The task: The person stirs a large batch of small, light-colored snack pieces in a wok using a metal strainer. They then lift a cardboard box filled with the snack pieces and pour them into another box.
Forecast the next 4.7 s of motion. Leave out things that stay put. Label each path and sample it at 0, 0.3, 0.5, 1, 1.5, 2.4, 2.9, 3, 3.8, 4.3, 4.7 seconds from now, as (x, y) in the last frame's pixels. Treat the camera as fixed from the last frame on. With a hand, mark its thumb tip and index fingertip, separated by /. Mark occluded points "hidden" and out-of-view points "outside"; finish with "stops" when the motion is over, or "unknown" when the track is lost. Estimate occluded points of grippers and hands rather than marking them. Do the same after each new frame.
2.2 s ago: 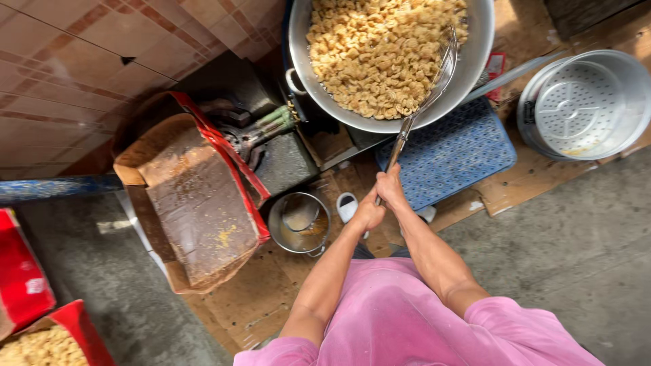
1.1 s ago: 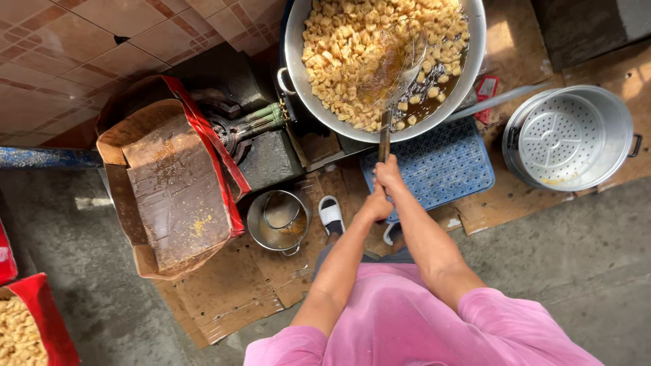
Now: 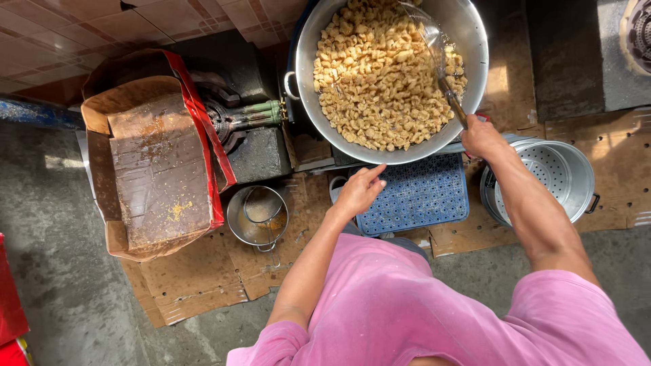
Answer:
long-handled metal wire strainer: (440, 73) (444, 98) (437, 107) (430, 113) (376, 135) (386, 140) (411, 130) (419, 128) (421, 91) (378, 97) (378, 109)
left hand: (384, 184)/(385, 165) (395, 172)/(397, 152) (392, 176)/(394, 154) (365, 191)/(363, 171) (365, 195)/(362, 177) (387, 199)/(379, 176) (387, 205)/(381, 183) (386, 204)/(381, 182) (364, 179)/(365, 157) (350, 167)/(347, 144) (353, 166)/(351, 144)
right hand: (465, 131)/(470, 123) (479, 171)/(485, 158) (470, 195)/(478, 176) (446, 179)/(453, 169) (403, 189)/(411, 165) (436, 180)/(435, 165) (447, 178)/(450, 163) (450, 175)/(454, 160) (429, 145)/(436, 135) (407, 144)/(410, 131) (408, 156)/(409, 142)

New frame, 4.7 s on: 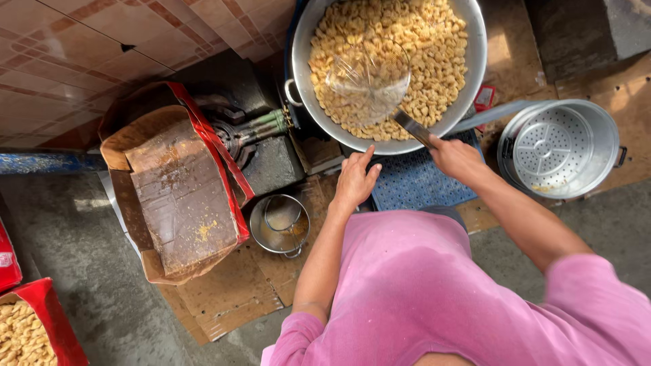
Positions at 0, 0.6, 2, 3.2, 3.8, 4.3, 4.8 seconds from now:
long-handled metal wire strainer: (390, 107) (381, 105) (440, 68) (390, 47) (379, 44) (378, 78) (377, 92)
left hand: (379, 168)/(372, 147) (388, 172)/(379, 151) (418, 173)/(412, 149) (365, 138)/(360, 117) (364, 140)/(357, 120) (366, 144)/(358, 123) (370, 151)/(361, 131)
right hand: (431, 146)/(427, 132) (431, 144)/(428, 130) (463, 125)/(468, 114) (417, 95)/(418, 84) (412, 96)/(411, 89) (412, 118)/(410, 105) (416, 136)/(415, 124)

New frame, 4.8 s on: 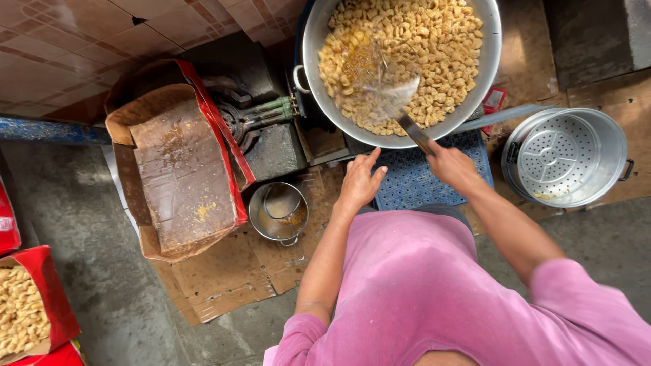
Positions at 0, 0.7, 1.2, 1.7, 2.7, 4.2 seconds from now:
long-handled metal wire strainer: (396, 108) (408, 116) (422, 102) (432, 91) (404, 83) (425, 79)
left hand: (383, 169)/(376, 148) (392, 177)/(384, 156) (402, 183)/(394, 162) (410, 185)/(406, 163) (374, 167)/(373, 143) (417, 172)/(409, 151)
right hand: (432, 157)/(432, 143) (454, 156)/(449, 138) (463, 144)/(460, 128) (466, 148)/(473, 134) (417, 135)/(423, 126) (469, 118)/(472, 103)

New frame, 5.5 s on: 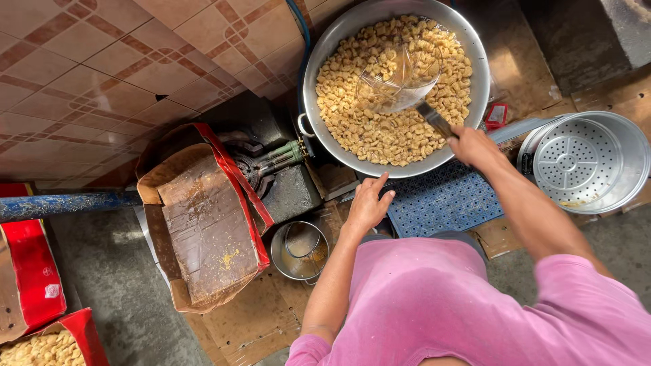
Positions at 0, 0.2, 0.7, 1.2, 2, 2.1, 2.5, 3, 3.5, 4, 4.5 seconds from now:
long-handled metal wire strainer: (415, 100) (396, 113) (399, 133) (388, 145) (454, 113) (441, 121) (416, 135) (411, 134) (447, 74) (439, 97) (414, 125)
left hand: (392, 194)/(384, 173) (390, 196)/(383, 175) (426, 207)/(413, 188) (498, 231)/(446, 205) (502, 208)/(472, 194) (482, 220)/(457, 204) (455, 251)/(432, 222) (479, 231)/(441, 208) (572, 143)/(536, 136) (539, 141)/(507, 133) (546, 190)/(496, 179)
right hand: (444, 141)/(446, 131) (432, 151)/(434, 143) (446, 177)/(447, 159) (434, 194)/(434, 184) (469, 176)/(475, 164) (453, 186)/(460, 174) (428, 204)/(434, 187) (435, 194)/(438, 190) (505, 131)/(505, 115) (484, 134)/(483, 124) (476, 173)/(469, 160)

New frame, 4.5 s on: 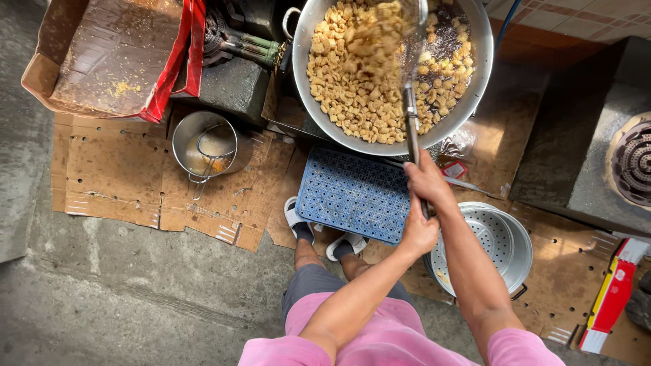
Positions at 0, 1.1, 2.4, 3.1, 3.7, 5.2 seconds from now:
long-handled metal wire strainer: (409, 79) (456, 107) (399, 90) (415, 136) (406, 74) (400, 99)
left hand: (435, 218)/(415, 180) (406, 217)/(406, 192) (321, 180)/(333, 145) (312, 178)/(335, 156) (283, 146)/(304, 115) (273, 136)/(301, 119)
right hand: (408, 166)/(414, 155) (410, 174)/(423, 173) (344, 139)/(351, 144) (345, 154)/(355, 161) (322, 109)/(328, 115) (324, 111)/(333, 121)

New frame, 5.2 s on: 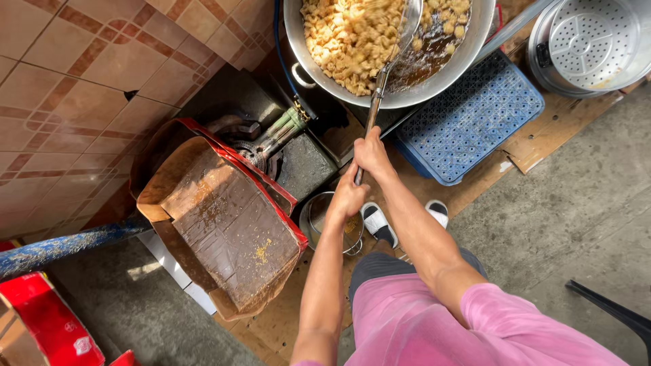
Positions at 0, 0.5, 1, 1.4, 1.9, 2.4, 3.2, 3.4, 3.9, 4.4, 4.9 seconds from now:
long-handled metal wire strainer: (389, 65) (374, 74) (374, 75) (367, 42) (373, 53) (361, 92) (367, 89) (364, 93) (379, 61) (367, 31) (352, 64)
left hand: (365, 190)/(360, 160) (380, 200)/(365, 170) (424, 207)/(414, 169) (381, 168)/(372, 150) (346, 152)/(338, 133) (347, 150)/(338, 132) (377, 150)/(363, 136) (382, 153)/(367, 140) (392, 149)/(379, 133) (353, 143)/(345, 126) (337, 133)/(329, 117)
right hand: (361, 138)/(371, 135) (364, 150)/(369, 151) (399, 147)/(404, 136) (395, 112)/(397, 106) (413, 111)/(418, 94) (408, 125)/(407, 107) (434, 104)/(422, 88) (445, 110)/(435, 94) (431, 97)/(432, 81) (406, 77)/(410, 62) (397, 100)/(396, 83)

